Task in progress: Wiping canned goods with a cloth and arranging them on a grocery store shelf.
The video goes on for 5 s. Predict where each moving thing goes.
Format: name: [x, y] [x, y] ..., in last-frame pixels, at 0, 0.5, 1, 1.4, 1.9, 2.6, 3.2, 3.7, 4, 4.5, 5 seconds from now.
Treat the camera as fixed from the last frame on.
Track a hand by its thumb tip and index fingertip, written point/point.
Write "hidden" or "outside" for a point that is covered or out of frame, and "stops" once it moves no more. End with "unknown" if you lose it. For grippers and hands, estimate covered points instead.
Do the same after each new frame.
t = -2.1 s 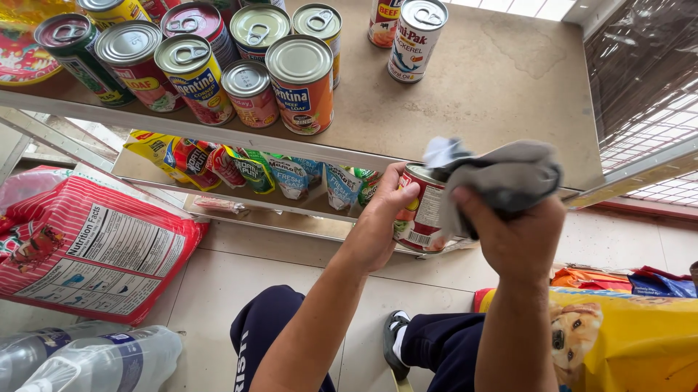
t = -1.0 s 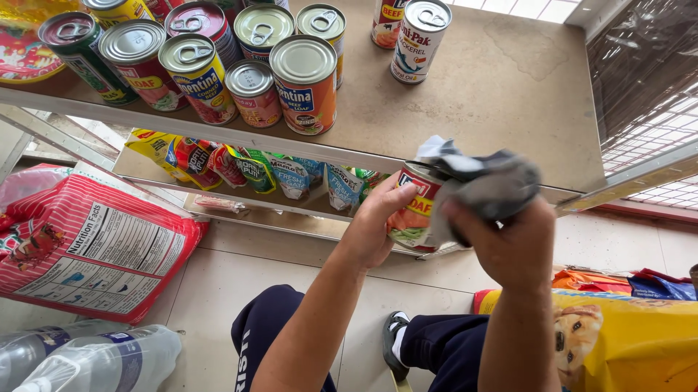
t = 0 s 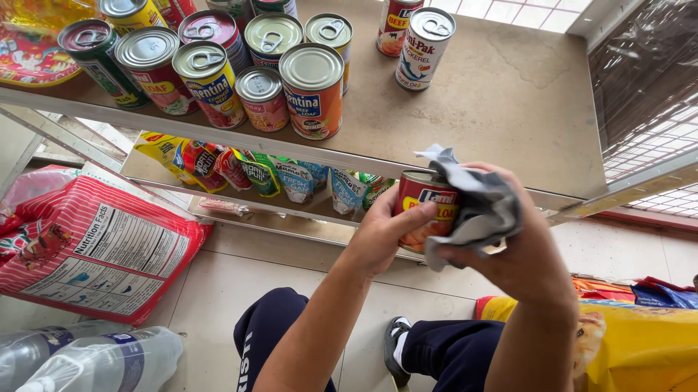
wide red Lami beef loaf can: [426, 211] [426, 217] [421, 213] [419, 209] [423, 216] [416, 214] [426, 230] [428, 225] [422, 226] [423, 223] [433, 216]
gray cloth: [476, 207] [489, 191] [503, 183] [505, 172] [492, 200] [505, 186] [507, 195] [519, 187] [498, 191] [514, 173] [501, 193]
left hand: [428, 209]/[433, 191] [415, 199]/[434, 179] [409, 192]/[419, 167] [407, 191]/[417, 169] [407, 196]/[427, 174] [403, 195]/[420, 174] [419, 206]/[435, 185] [416, 200]/[436, 184] [403, 188]/[435, 188] [407, 196]/[426, 195] [412, 199]/[423, 174]
right hand: [441, 257]/[463, 171] [450, 202]/[479, 182] [451, 210]/[477, 191] [461, 201]/[488, 186] [459, 260]/[485, 189] [473, 237]/[493, 208] [478, 210]/[499, 195] [488, 206]/[507, 189] [459, 227]/[482, 195] [475, 188]/[499, 174] [459, 249]/[492, 167]

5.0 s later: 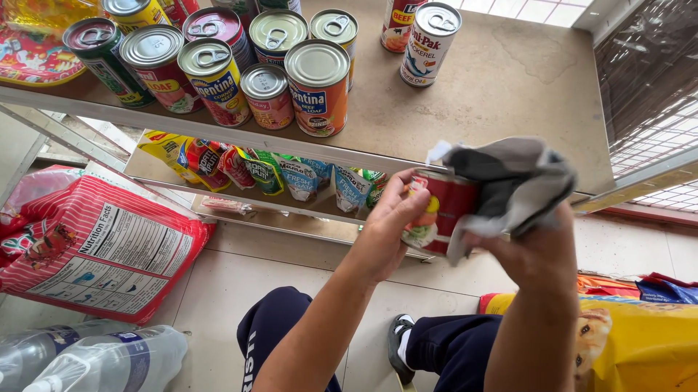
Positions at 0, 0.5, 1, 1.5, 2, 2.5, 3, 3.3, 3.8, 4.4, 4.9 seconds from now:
wide red Lami beef loaf can: [440, 211] [434, 207] [427, 218] [429, 214] [429, 211] [427, 217] [429, 209] [427, 208] [428, 211] [424, 207] [428, 212]
gray cloth: [509, 187] [483, 205] [511, 186] [517, 196] [482, 197] [498, 188] [476, 205] [511, 183] [476, 193] [513, 165] [481, 200]
left hand: [419, 194]/[429, 170] [414, 189]/[429, 166] [415, 193]/[437, 187] [406, 200]/[430, 182] [422, 208]/[429, 170] [413, 204]/[438, 174] [418, 199]/[425, 170] [406, 188]/[436, 174] [412, 192]/[426, 171] [409, 200]/[426, 183] [421, 210]/[432, 172]
right hand: [466, 244]/[500, 161] [447, 268]/[466, 184] [473, 203]/[498, 171] [466, 233]/[508, 165] [453, 241]/[472, 189] [468, 195]/[497, 172] [440, 255]/[465, 170] [473, 225]/[499, 174] [442, 252]/[466, 183] [487, 210]/[509, 182] [449, 264]/[461, 185]

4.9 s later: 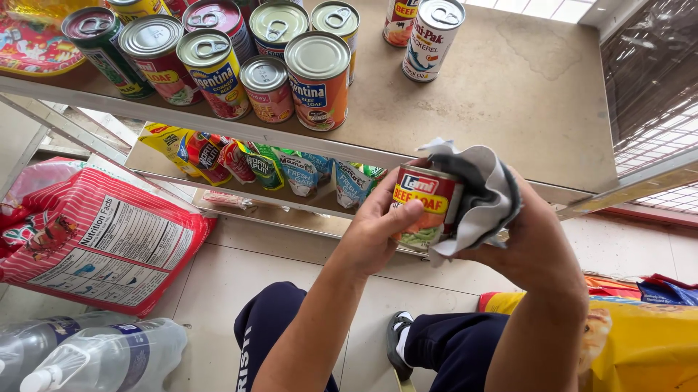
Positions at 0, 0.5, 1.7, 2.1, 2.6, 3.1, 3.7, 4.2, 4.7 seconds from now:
gray cloth: [479, 196] [504, 167] [481, 177] [488, 173] [511, 170] [459, 187] [522, 164] [476, 189] [493, 176]
left hand: [417, 206]/[429, 168] [403, 184]/[424, 157] [398, 180]/[420, 172] [399, 188]/[417, 160] [408, 189]/[427, 168] [413, 190]/[430, 175] [416, 192]/[425, 168] [411, 196]/[422, 169] [396, 185]/[411, 159]
right hand: [446, 261]/[459, 180] [474, 187]/[493, 171] [452, 200]/[473, 176] [455, 199]/[481, 175] [474, 197]/[506, 171] [427, 252]/[456, 166] [477, 210]/[518, 178] [430, 255]/[453, 169] [456, 199]/[480, 173]

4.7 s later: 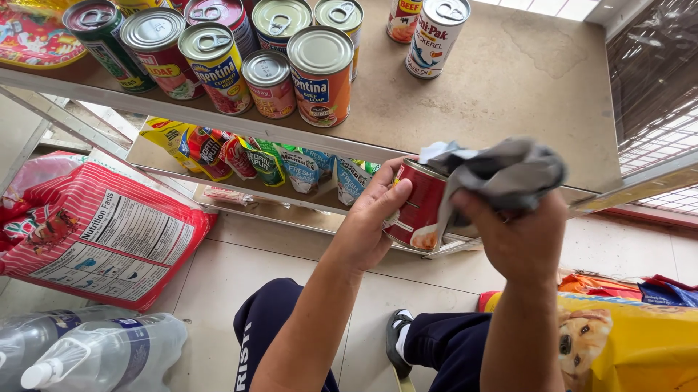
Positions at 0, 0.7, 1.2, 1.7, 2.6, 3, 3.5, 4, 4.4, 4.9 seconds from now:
gray cloth: [501, 176] [468, 181] [493, 169] [466, 193] [499, 159] [486, 165] [455, 191] [492, 166] [516, 167] [516, 174]
left hand: [403, 184]/[418, 158] [401, 180]/[433, 172] [411, 197]/[427, 166] [401, 187]/[431, 179] [413, 198]/[421, 157] [410, 198]/[418, 157] [410, 201]/[424, 179] [403, 188]/[429, 176] [416, 194]/[434, 178] [409, 194]/[428, 181]
right hand: [463, 199]/[487, 173] [442, 216]/[467, 170] [461, 196]/[497, 167] [437, 240]/[463, 184] [470, 195]/[495, 168] [457, 210]/[485, 177] [423, 250]/[446, 173] [463, 191]/[492, 169] [479, 183]/[520, 163] [487, 213]/[519, 190]

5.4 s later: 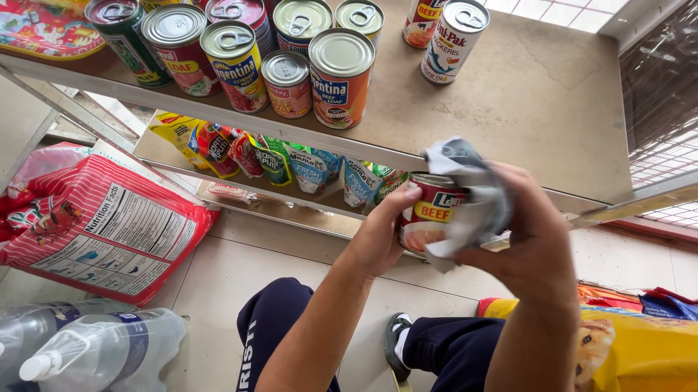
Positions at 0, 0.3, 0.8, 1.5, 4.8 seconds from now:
wide red Lami beef loaf can: [432, 213] [435, 216] [435, 208] [439, 208] outside
gray cloth: [470, 199] [509, 182] [480, 193] [490, 176] hidden
left hand: [413, 192]/[441, 183] [424, 198]/[441, 174] [419, 193]/[435, 174] [422, 190]/[438, 171] outside
right hand: [444, 260]/[476, 170] [479, 221]/[510, 186] [453, 251]/[482, 172] [463, 224]/[486, 177] unknown

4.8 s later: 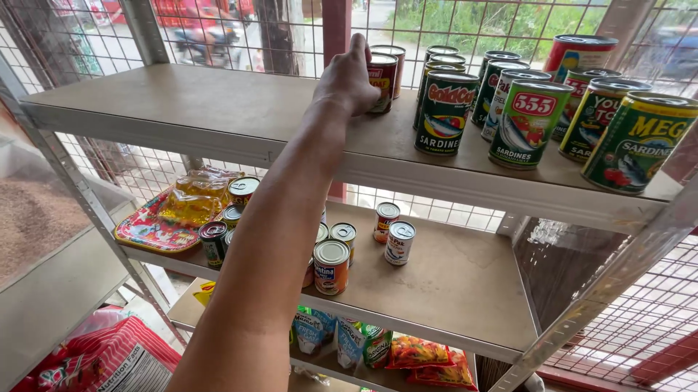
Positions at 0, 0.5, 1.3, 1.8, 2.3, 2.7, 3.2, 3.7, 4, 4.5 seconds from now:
slim red Lami beef loaf can: [385, 222] [385, 222] [385, 222] [385, 222] [393, 210] hidden hidden hidden [389, 255] [383, 243]
white Uni-Pak mackerel can: [399, 243] [399, 243] [399, 243] [399, 243] [406, 242] [422, 271] [425, 278] [418, 279] stops
left hand: [365, 93]/[367, 56] [388, 100]/[368, 50] [410, 231]/[410, 218] [425, 255]/[406, 204] [413, 244]/[401, 220] [438, 265]/[405, 249] [440, 273]/[405, 250] [436, 287]/[407, 242] [421, 248]/[391, 224] [388, 256]/[371, 231]

